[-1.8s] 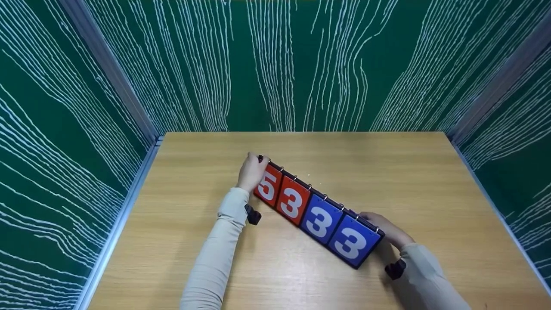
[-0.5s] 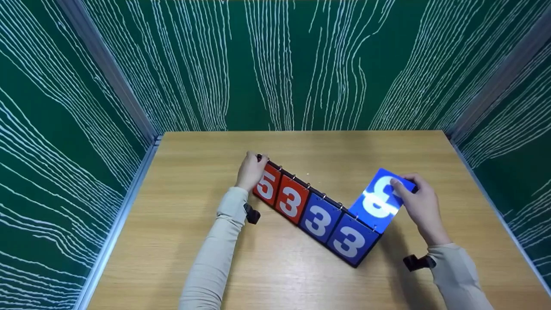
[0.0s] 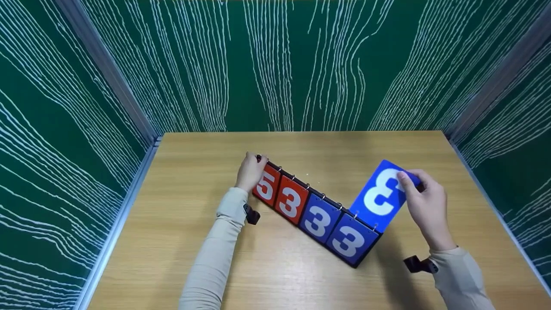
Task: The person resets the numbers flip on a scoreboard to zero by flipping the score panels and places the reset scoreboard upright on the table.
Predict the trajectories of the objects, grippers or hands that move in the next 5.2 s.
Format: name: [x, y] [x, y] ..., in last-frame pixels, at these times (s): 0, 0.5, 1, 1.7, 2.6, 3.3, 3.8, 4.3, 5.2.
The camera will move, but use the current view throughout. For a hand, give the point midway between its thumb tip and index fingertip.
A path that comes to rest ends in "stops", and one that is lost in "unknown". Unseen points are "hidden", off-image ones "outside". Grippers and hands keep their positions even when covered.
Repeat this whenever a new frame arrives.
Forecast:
blue flip card with white 2 on the front and 3 on the back: [384, 195] [379, 198] [376, 201] [369, 215] [352, 235] [343, 244] [348, 245] [351, 244] [352, 241]
right hand: [410, 172] [401, 178] [394, 188] [381, 210] [358, 248] [342, 267] [345, 262] [347, 260] [353, 259]

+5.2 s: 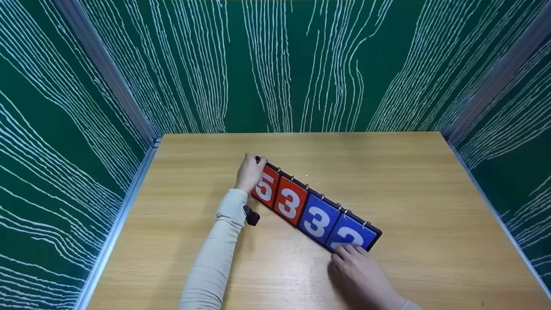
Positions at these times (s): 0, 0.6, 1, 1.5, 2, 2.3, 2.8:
right hand: [352, 260] [342, 261] [342, 260] [345, 247] [365, 219] [376, 201] [376, 201]

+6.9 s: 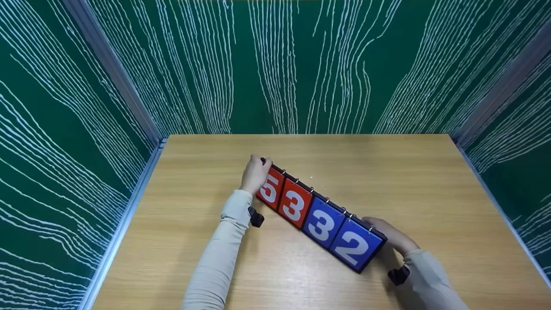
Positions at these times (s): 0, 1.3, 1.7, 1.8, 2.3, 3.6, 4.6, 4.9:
blue flip card with white 1 on the front and 2 on the back: hidden hidden hidden hidden hidden [365, 219] [368, 219] [377, 211]

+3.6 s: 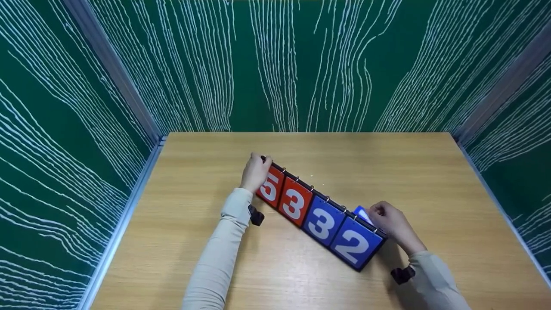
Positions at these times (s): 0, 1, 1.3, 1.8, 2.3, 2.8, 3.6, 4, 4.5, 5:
blue flip card with white 1 on the front and 2 on the back: [366, 218] [369, 217] [377, 210] [379, 207] [378, 205] [379, 204] [384, 201] [384, 199] [374, 210] [365, 229]
right hand: [380, 211] [376, 207] [393, 190] [402, 183] [403, 180] [407, 178] [413, 174] [412, 174] [394, 197] [375, 231]

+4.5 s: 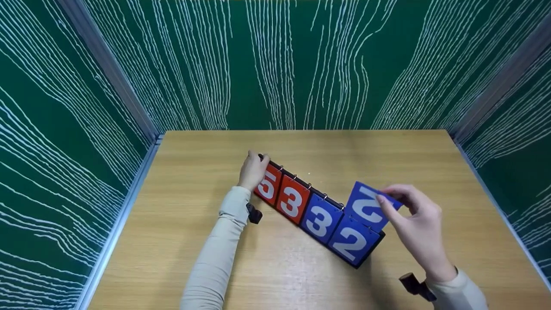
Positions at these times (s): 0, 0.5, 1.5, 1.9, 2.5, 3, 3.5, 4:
blue flip card with white 1 on the front and 2 on the back: [371, 207] [363, 226] [346, 245] [350, 243] [354, 241] stops
right hand: [391, 194] [372, 228] [342, 270] [344, 265] stops

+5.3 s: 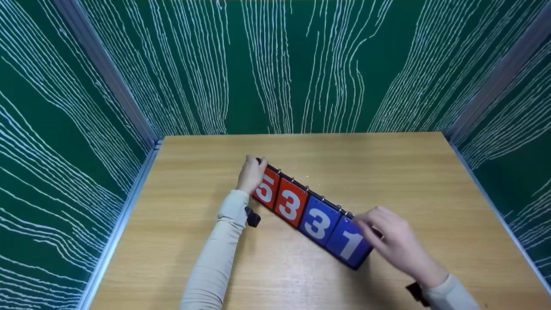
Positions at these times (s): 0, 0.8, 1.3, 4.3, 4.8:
right hand: [367, 223] [365, 211] [361, 218] unknown

